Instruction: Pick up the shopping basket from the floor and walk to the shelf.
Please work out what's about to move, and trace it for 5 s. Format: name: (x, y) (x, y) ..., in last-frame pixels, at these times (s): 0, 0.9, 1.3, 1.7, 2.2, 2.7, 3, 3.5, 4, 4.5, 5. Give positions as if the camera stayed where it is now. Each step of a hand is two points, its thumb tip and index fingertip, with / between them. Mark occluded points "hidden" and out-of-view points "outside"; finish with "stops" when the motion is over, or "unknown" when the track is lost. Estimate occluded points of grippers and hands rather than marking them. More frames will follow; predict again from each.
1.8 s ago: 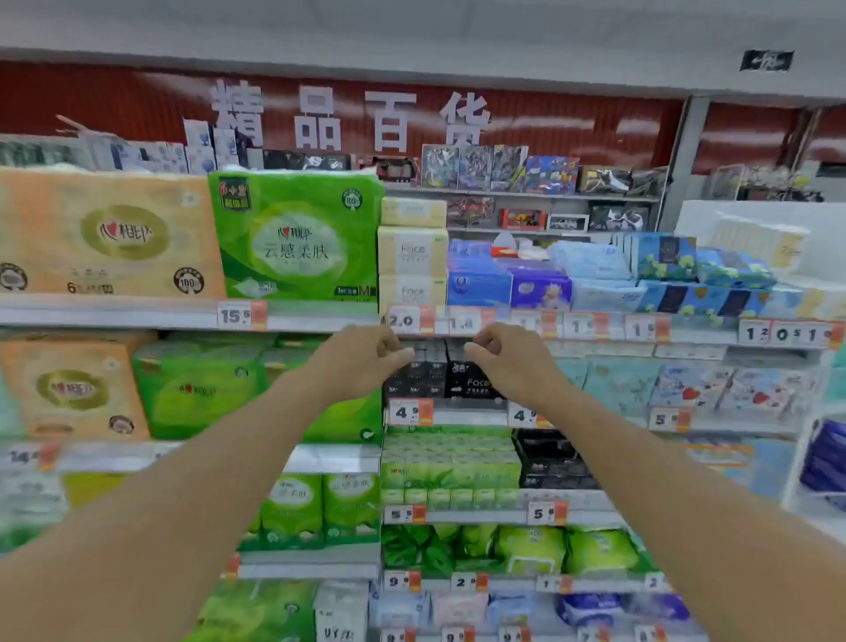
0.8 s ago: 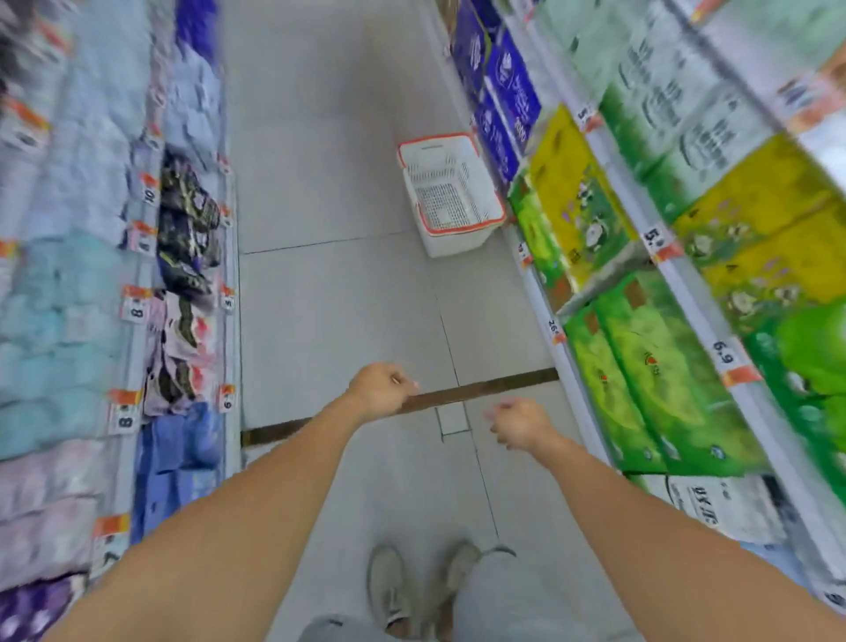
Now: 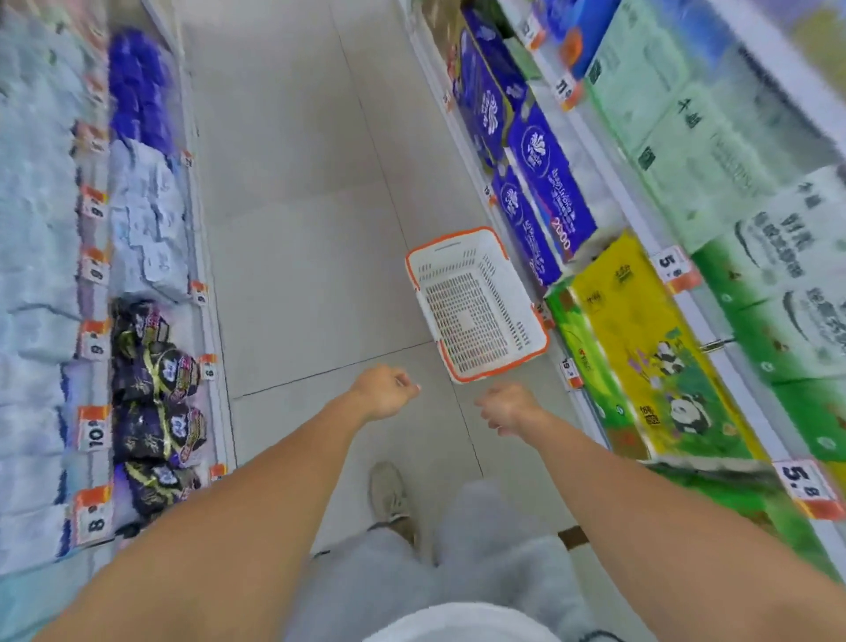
white shopping basket with orange handles: (475, 304) (474, 299) (473, 312) (523, 324) (602, 630) outside outside outside outside outside outside
left hand: (420, 385)/(411, 394) (439, 244)/(434, 229) (444, 247)/(440, 245) (523, 217)/(526, 213) (701, 470)/(711, 471) outside outside outside outside outside outside
right hand: (482, 402)/(484, 409) (486, 330)/(508, 360) (499, 371)/(496, 378) (505, 420)/(506, 431) outside outside outside outside outside outside outside

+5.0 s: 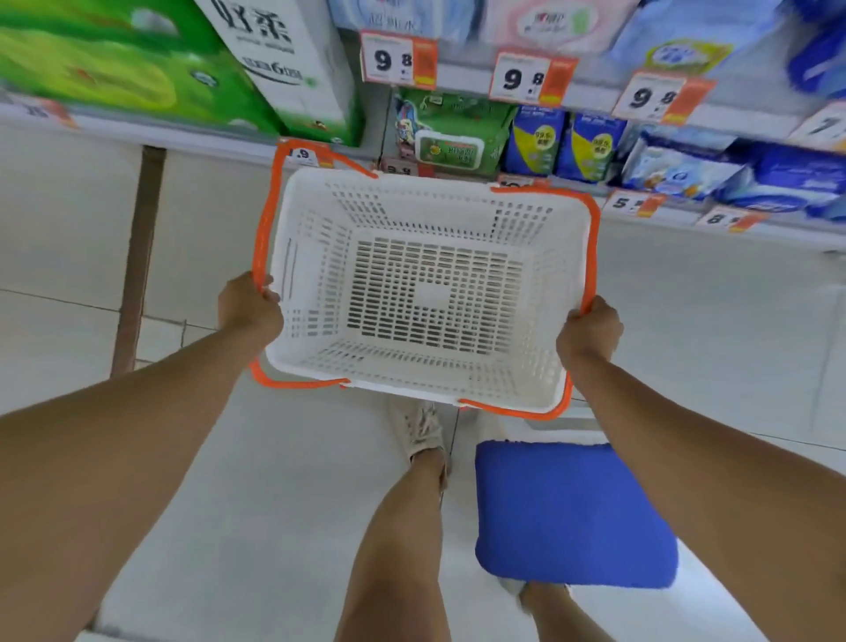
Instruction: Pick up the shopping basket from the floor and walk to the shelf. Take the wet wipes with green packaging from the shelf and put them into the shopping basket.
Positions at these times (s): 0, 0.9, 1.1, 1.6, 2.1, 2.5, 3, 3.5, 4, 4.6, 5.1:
white shopping basket with orange handles: (428, 287) outside outside outside (768, 318) (802, 313) (756, 293) (762, 302) outside stops
white shopping basket with orange handles: hidden (401, 282) (401, 282) (401, 282) (401, 282) (414, 281) (443, 252) (457, 259) (486, 263) stops
left hand: (263, 294)/(273, 284) (535, 1)/(453, 142) outside (790, 283)/(800, 285) (694, 280)/(675, 275) (607, 300)/(555, 263) (612, 278)/(608, 258) (612, 233)/(594, 232) outside unknown

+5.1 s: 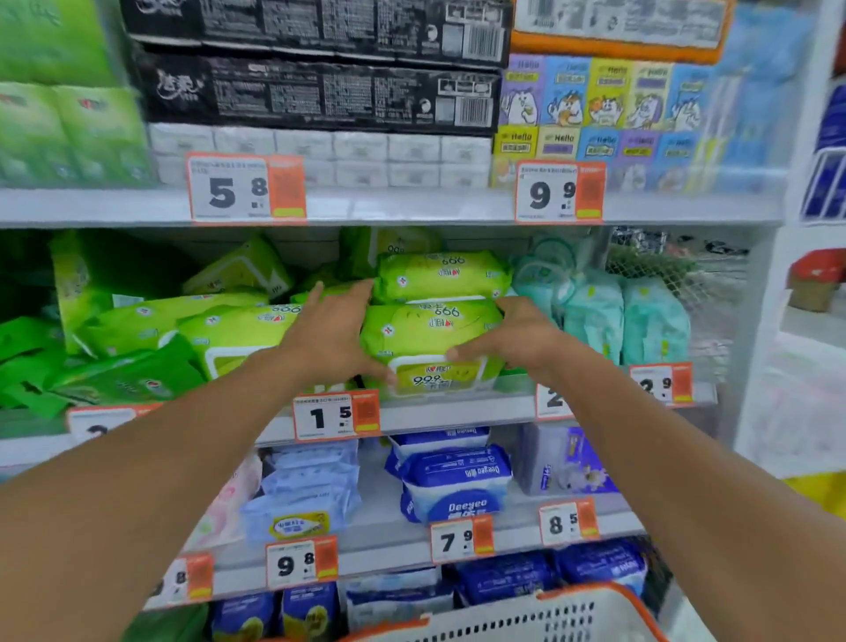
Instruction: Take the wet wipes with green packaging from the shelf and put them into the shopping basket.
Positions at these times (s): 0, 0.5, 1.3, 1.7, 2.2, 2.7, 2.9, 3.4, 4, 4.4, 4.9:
lime green wet wipes pack: (434, 347) (427, 382) outside stops
lime green wet wipes pack: (443, 275) (443, 275) (443, 275) (446, 326) (443, 305) (351, 410) (260, 577) outside stops
lime green wet wipes pack: (245, 339) (245, 339) (245, 339) (245, 339) (245, 339) (245, 339) (245, 339) (245, 339) (281, 353) (319, 311) outside
left hand: (402, 387)/(372, 286) (389, 316)/(370, 315) (214, 557)/(214, 544) (425, 370)/(374, 316) (407, 334)/(375, 266) (288, 344)/(286, 353) (203, 520)/(222, 532) (141, 631)/(152, 615) (252, 384)/(219, 310) (292, 319)/(243, 244) outside/(127, 627)
right hand: (439, 352)/(484, 306) (497, 325)/(478, 331) (298, 552)/(295, 544) (466, 349)/(500, 286) (494, 306)/(508, 248) (411, 351)/(405, 326) (305, 497)/(309, 494) outside/(205, 639) (287, 389)/(333, 333) (361, 306)/(369, 278) (205, 636)/(226, 621)

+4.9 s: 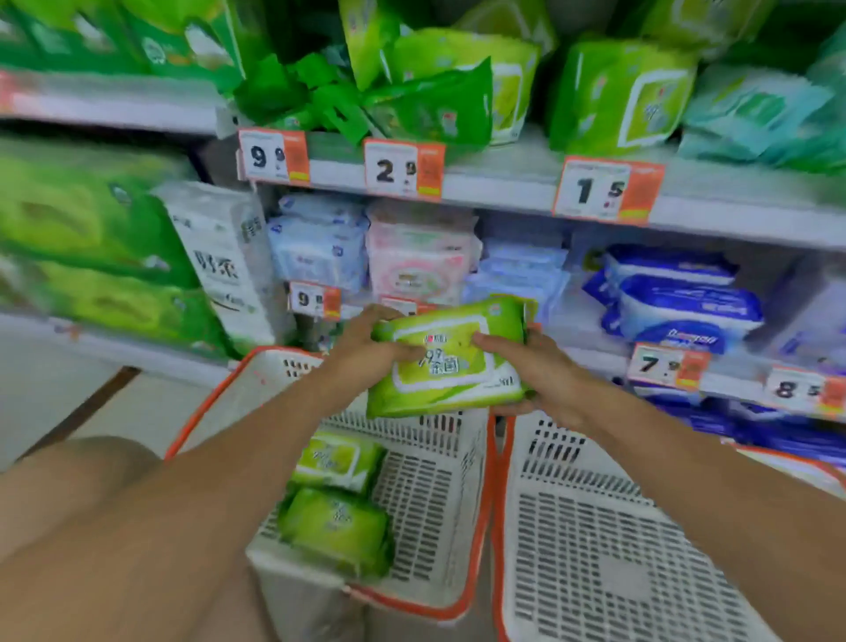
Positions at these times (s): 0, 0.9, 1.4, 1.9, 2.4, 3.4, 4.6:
lime green wet wipes pack: (449, 357) hidden hidden hidden (413, 443) stops
lime green wet wipes pack: (621, 95) (621, 95) (619, 107) (627, 65) (400, 409) hidden hidden
dark green wet wipes pack: (430, 109) (430, 109) (430, 109) (430, 109) (430, 109) (439, 94) hidden
left hand: (425, 351)/(405, 321) (673, 115)/(632, 42) (673, 95)/(591, 85) (625, 16)/(557, 56) (366, 357)/(357, 392) (394, 110)/(381, 92) (455, 114)/(402, 66)
right hand: (469, 341)/(472, 343) (775, 123)/(842, 59) (677, 118)/(668, 92) outside/(695, 27) (411, 379)/(431, 395) (449, 103)/(452, 81) (525, 23)/(493, 58)

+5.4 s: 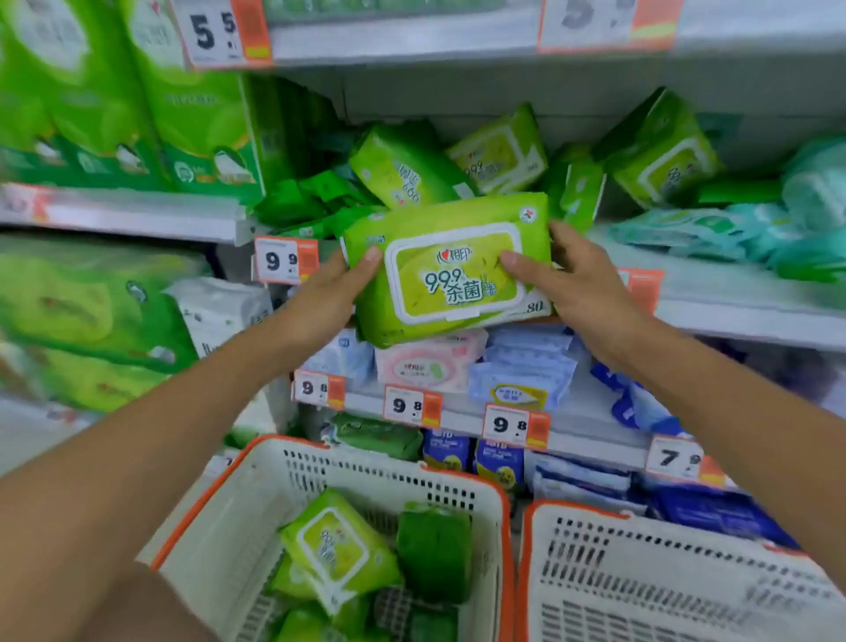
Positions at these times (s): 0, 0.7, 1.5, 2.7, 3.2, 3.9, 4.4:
lime green wet wipes pack: (449, 267) (226, 626) stops
lime green wet wipes pack: (410, 168) (410, 168) (456, 154) outside stops
lime green wet wipes pack: (658, 150) (658, 150) (658, 150) (658, 150) (658, 150) (658, 150) (635, 158)
left hand: (382, 248)/(390, 234) (301, 390)/(304, 393) (409, 196)/(396, 152) (370, 573)/(366, 579) (561, 200)/(544, 192) (555, 263)/(525, 238) (547, 264)/(525, 234)
right hand: (503, 253)/(508, 228) (364, 402)/(355, 399) (491, 143)/(482, 154) (436, 542)/(444, 509) (607, 185)/(621, 161) (549, 198)/(566, 206) (634, 206)/(648, 133)

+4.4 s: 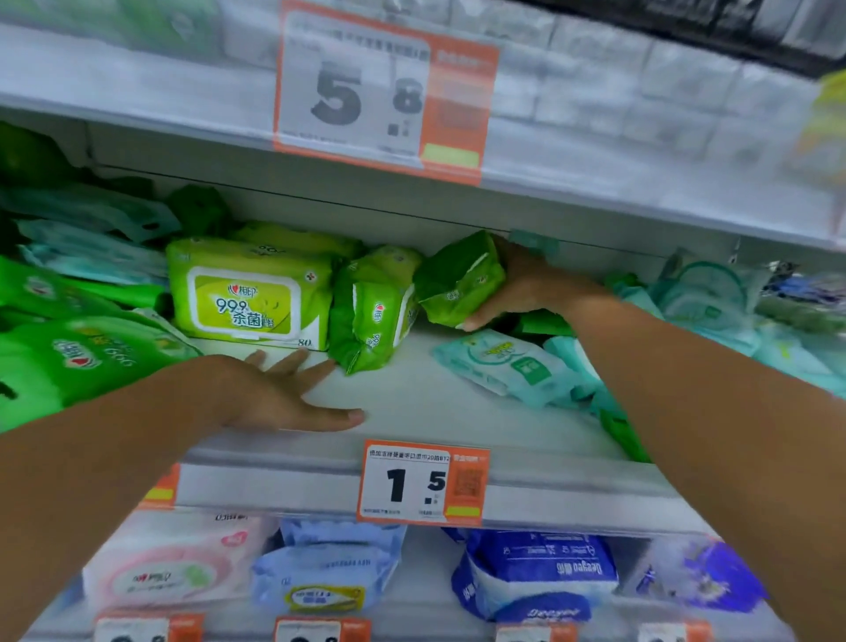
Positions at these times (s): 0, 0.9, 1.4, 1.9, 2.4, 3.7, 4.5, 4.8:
lime green wet wipes pack: (460, 278) hidden outside hidden hidden hidden hidden hidden
lime green wet wipes pack: (374, 307) (374, 307) (374, 307) (374, 307) (363, 315) outside hidden hidden
left hand: (357, 415)/(338, 359) (144, 481)/(111, 276) outside (207, 397)/(222, 351) (306, 402)/(294, 371) outside (177, 376)/(151, 317) (224, 401)/(226, 371)
right hand: (462, 335)/(473, 249) (318, 474)/(284, 315) outside (352, 342)/(325, 293) (376, 348)/(357, 285) outside/(135, 554) (263, 381)/(304, 311) (266, 338)/(338, 301)

